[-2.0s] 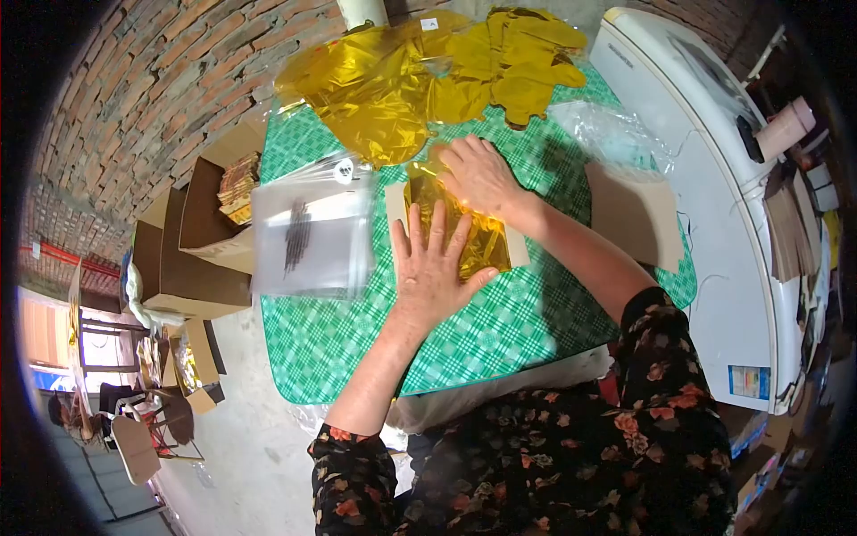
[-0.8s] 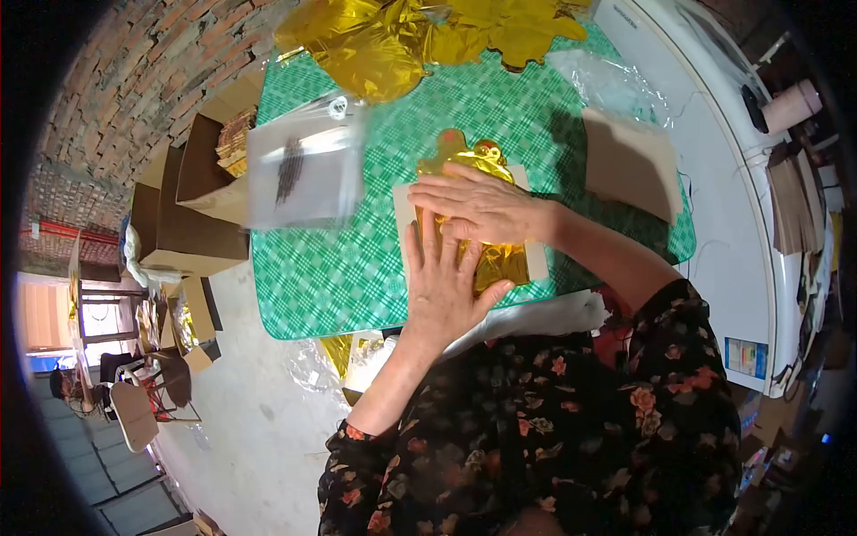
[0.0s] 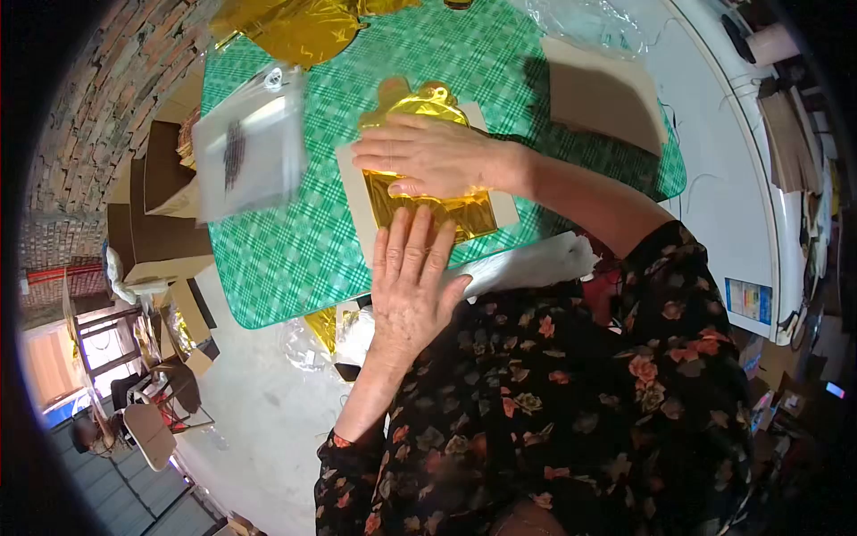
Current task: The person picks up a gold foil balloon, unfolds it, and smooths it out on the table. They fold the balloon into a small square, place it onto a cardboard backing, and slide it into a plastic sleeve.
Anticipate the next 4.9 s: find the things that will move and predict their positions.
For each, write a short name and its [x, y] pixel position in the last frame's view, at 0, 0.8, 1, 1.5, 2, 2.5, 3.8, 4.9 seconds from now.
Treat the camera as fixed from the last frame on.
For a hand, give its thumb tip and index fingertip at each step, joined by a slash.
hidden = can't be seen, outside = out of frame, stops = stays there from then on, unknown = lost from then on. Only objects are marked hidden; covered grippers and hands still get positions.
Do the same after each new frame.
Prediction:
folded gold foil balloon: [426, 174] [423, 176] [425, 175] [423, 177] [423, 173] [425, 168] [414, 160] [426, 183]
left hand: [465, 277]/[449, 223] [448, 279]/[426, 227] [469, 283]/[451, 229] [429, 270]/[399, 222] [447, 271]/[422, 225] [473, 269]/[467, 217] [481, 279]/[476, 205] [390, 165]/[356, 122]
right hand: [389, 189]/[358, 161] [396, 189]/[358, 161] [394, 185]/[358, 160] [394, 186]/[359, 161] [388, 190]/[357, 161] [394, 183]/[359, 159] [419, 112]/[404, 78] [439, 126]/[446, 105]

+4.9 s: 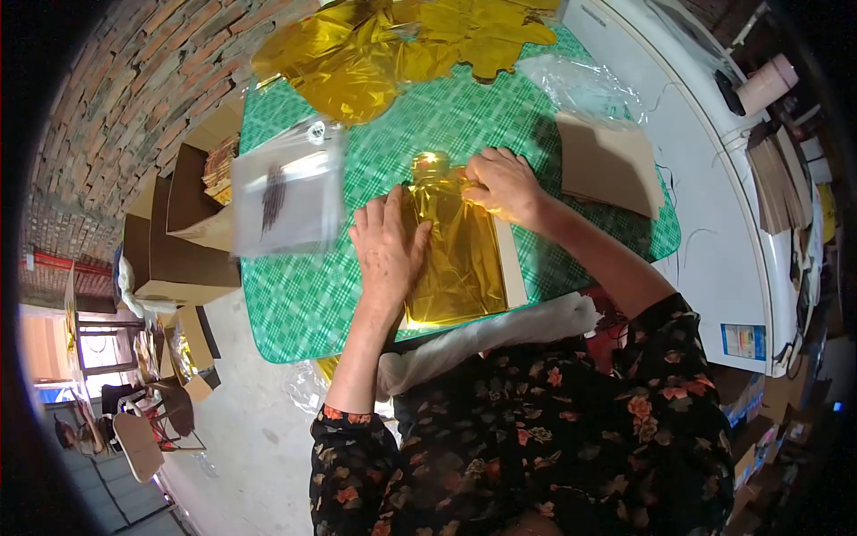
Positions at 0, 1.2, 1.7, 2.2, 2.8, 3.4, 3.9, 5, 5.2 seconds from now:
folded gold foil balloon: [453, 247] [443, 203] [459, 257] [464, 268] [470, 265] [475, 270] [464, 275] stops
printed cardboard backing card: [453, 255] [440, 167] [452, 248] stops
left hand: [423, 228]/[396, 186] [388, 246]/[408, 213] [448, 310]/[433, 254] [484, 238]/[489, 194] unknown
right hand: [466, 195]/[472, 177] [492, 204]/[482, 178] [513, 303]/[500, 291] [516, 303]/[503, 290] [529, 316]/[525, 259] [482, 238]/[480, 177] [468, 239]/[468, 173] [475, 246]/[471, 193] [495, 287]/[478, 240]

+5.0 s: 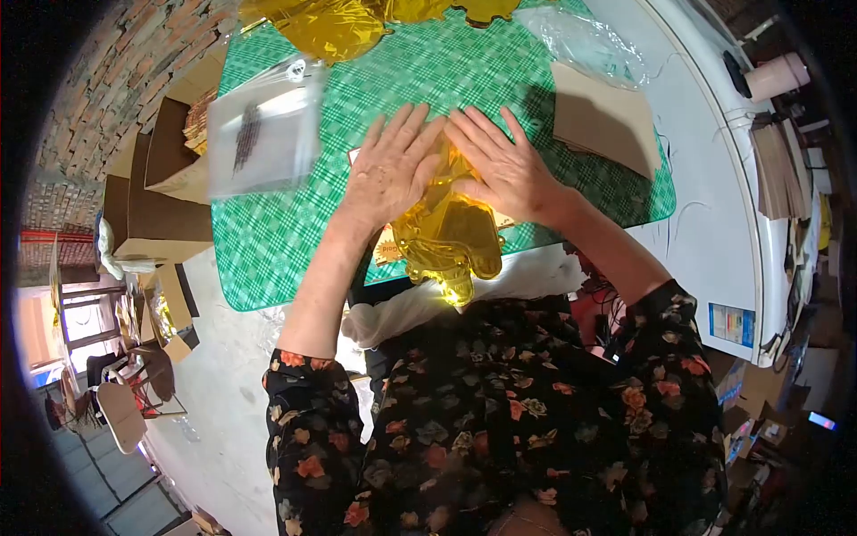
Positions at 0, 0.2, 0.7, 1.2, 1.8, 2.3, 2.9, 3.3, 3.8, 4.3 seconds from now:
printed cardboard backing card: [435, 192] [435, 192] [435, 192] [435, 194] [471, 235] [657, 232] [443, 100] [425, 124] [427, 136] [425, 142]
right hand: [456, 186]/[454, 129] [476, 230]/[459, 177] [511, 268]/[498, 206] [511, 262]/[500, 215] [534, 273]/[526, 259] [740, 242]/[753, 223] [509, 57]/[500, 47] [460, 63]/[458, 55] [457, 84]/[457, 71] [489, 205]/[474, 145]

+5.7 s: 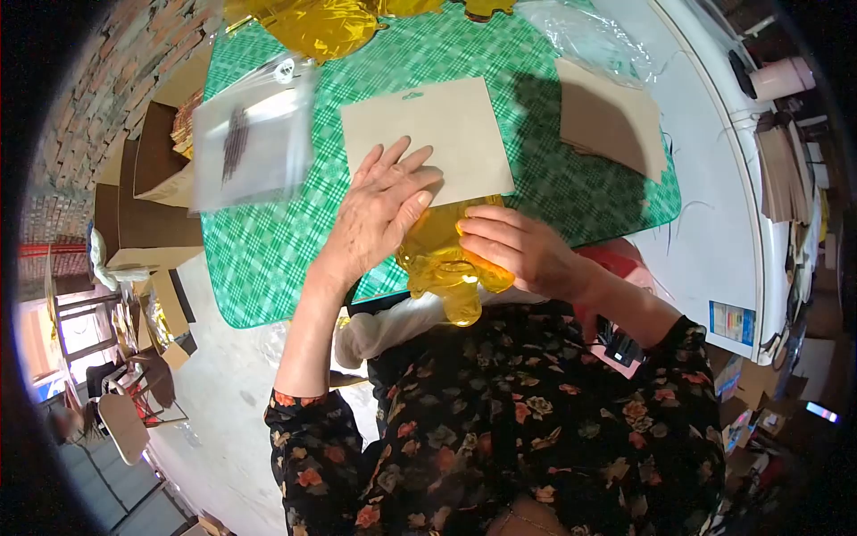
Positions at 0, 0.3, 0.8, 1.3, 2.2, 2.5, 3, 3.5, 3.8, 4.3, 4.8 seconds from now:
folded gold foil balloon: [450, 252] [451, 250] [439, 193] [438, 167] [449, 169] [450, 174] [454, 169] [452, 169] [459, 174] [466, 177] [451, 171]
printed cardboard backing card: [427, 147] [428, 147] [424, 147] [424, 147] [424, 147] [424, 147] [424, 147] [424, 147] [424, 147] [425, 151] [485, 29]
left hand: [429, 197]/[432, 176] [431, 200]/[434, 183] [410, 186]/[431, 167] [428, 205]/[413, 177] [433, 207]/[432, 163] [465, 229]/[457, 168] [458, 222]/[454, 166] [447, 214]/[455, 167] [449, 215]/[456, 168] [452, 218]/[457, 168] [455, 222]/[458, 169]
right hand: [490, 258]/[468, 242] [490, 257]/[470, 239] [485, 199]/[492, 192] [477, 175]/[499, 168] [473, 163]/[486, 149] [472, 165]/[486, 152] [472, 240]/[467, 178] [483, 265]/[492, 188] [496, 220]/[499, 160] [458, 100]/[458, 79] outside

